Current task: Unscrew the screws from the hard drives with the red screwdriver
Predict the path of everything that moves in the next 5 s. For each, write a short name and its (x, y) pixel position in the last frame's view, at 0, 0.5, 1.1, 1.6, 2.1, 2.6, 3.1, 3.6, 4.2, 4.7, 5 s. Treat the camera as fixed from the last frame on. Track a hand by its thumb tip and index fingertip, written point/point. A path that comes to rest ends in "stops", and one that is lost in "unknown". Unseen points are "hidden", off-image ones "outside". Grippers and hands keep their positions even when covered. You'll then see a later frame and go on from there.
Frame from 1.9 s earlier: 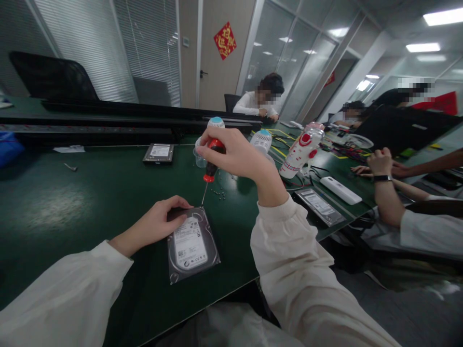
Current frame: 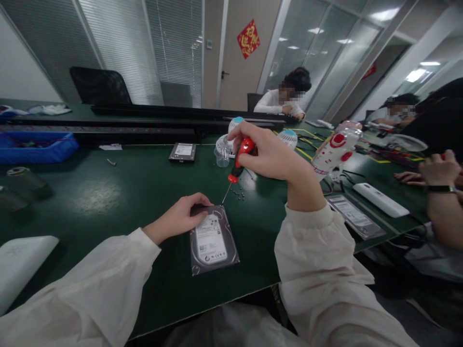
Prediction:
red and black screwdriver: (236, 172) (233, 171) (233, 172) (229, 170) (232, 170) (232, 168) (230, 170) (271, 155) (267, 221) (239, 226) (239, 226)
right hand: (239, 157)/(228, 145) (224, 151)/(226, 138) (219, 155)/(231, 147) (232, 159)/(224, 152) (233, 150)/(223, 148) (229, 154)/(226, 135) (229, 154)/(221, 146) (271, 149)/(279, 151) (260, 230)/(268, 230) (224, 203)/(222, 203) (221, 205)/(220, 208)

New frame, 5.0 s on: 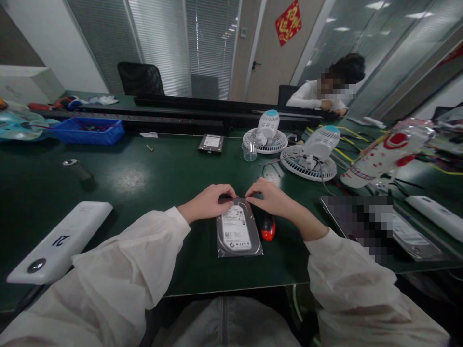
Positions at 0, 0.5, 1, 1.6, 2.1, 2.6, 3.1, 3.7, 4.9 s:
small screw: (246, 198) (246, 199) (247, 199) (246, 199) (247, 199) (246, 199) (246, 198) (246, 199) (262, 187)
right hand: (248, 199)/(245, 202) (246, 198)/(246, 202) (246, 198)/(247, 202) (248, 199)/(252, 205) (248, 198)/(251, 202) (247, 197)/(249, 201) (245, 198)/(249, 201) (244, 198)/(249, 201) (265, 187)/(262, 189)

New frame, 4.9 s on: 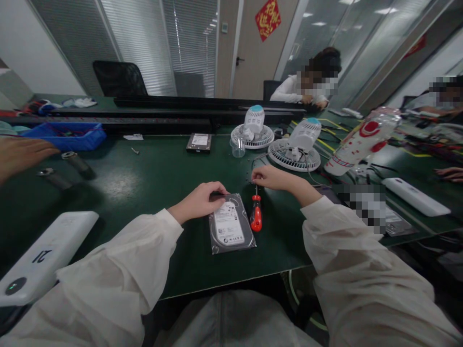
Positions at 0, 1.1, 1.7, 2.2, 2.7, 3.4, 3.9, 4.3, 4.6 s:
red and black screwdriver: (256, 209) (261, 206) (263, 206) (304, 188) (341, 188) (315, 185) (293, 183) (282, 183) (280, 183)
right hand: (255, 181)/(252, 183) (257, 236)/(257, 226) (261, 228)/(260, 223) (292, 204)/(291, 202) (343, 174)/(369, 156) (296, 179)/(318, 154) (284, 175)/(305, 142) (272, 174)/(288, 145) (270, 174)/(287, 145)

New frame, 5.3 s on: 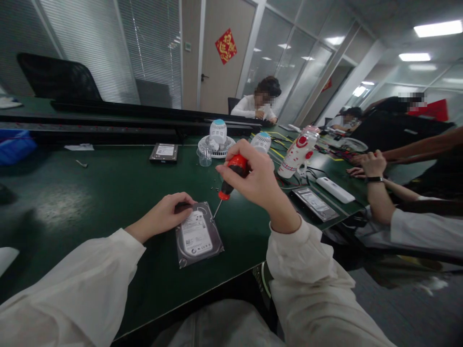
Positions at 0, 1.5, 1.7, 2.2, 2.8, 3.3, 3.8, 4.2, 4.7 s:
right hand: (220, 169)/(228, 166) (223, 162)/(222, 148) (232, 166)/(222, 143) (228, 172)/(222, 150) (222, 163)/(213, 161) (217, 164)/(213, 150) (221, 167)/(217, 164) (219, 161)/(205, 150) (221, 166)/(208, 141)

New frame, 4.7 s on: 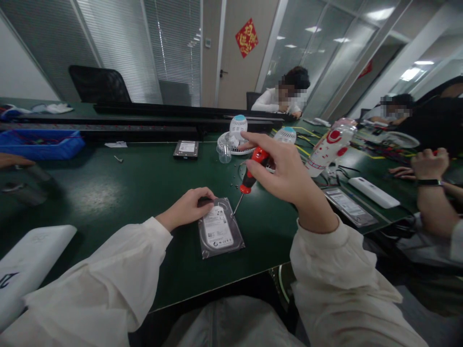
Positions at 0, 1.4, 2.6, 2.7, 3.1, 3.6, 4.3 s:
red and black screwdriver: (249, 180) (250, 181) (249, 183) (250, 183) (250, 183) (251, 183) (279, 194)
right hand: (248, 162)/(235, 137) (240, 161)/(232, 141) (241, 168)/(246, 166) (246, 167)/(241, 160) (247, 170)/(237, 157) (243, 170)/(247, 153) (276, 197)/(273, 193)

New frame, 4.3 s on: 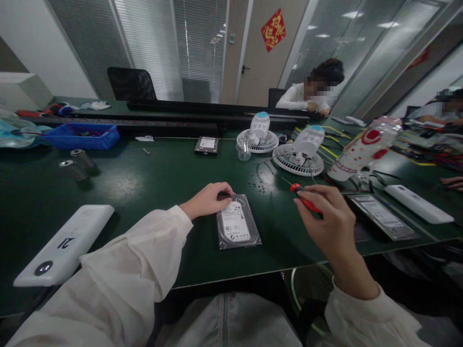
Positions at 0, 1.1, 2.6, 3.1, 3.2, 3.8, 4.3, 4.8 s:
red and black screwdriver: (302, 195) (281, 201) (281, 201) (281, 203) (281, 205) (320, 201) (368, 214) (334, 212)
large hard drive with white label: (237, 221) (237, 221) (237, 221) (237, 221) (237, 221) (237, 221) (235, 220) (236, 209)
small screw: (251, 211) (250, 211) (260, 193) hidden hidden hidden hidden hidden
left hand: (231, 200)/(234, 198) (232, 201)/(234, 199) (231, 201)/(233, 199) (232, 201)/(233, 199) (232, 201)/(233, 198) (244, 210)/(240, 207) (240, 247)/(243, 232) (241, 229)/(244, 218)
right hand: (299, 198)/(296, 193) (249, 215)/(252, 220) (265, 196)/(260, 200) (268, 214)/(277, 206) (269, 217)/(279, 208) (327, 203)/(336, 206) (402, 205)/(444, 209) (365, 203)/(386, 184)

